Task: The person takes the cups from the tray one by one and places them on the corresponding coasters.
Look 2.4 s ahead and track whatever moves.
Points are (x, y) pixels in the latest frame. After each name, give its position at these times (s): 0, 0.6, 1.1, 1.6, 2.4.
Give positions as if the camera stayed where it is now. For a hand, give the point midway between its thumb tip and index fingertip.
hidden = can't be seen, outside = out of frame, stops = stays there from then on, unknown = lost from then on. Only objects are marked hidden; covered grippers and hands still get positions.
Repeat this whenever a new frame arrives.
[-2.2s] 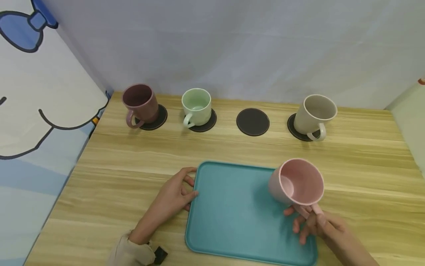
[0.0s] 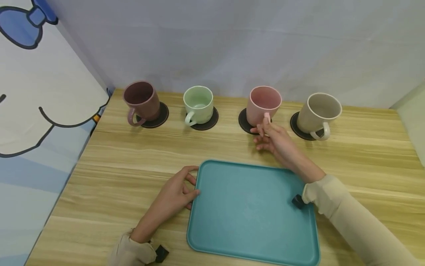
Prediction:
right hand: (258, 127) (243, 130) (244, 130) (248, 127) unknown

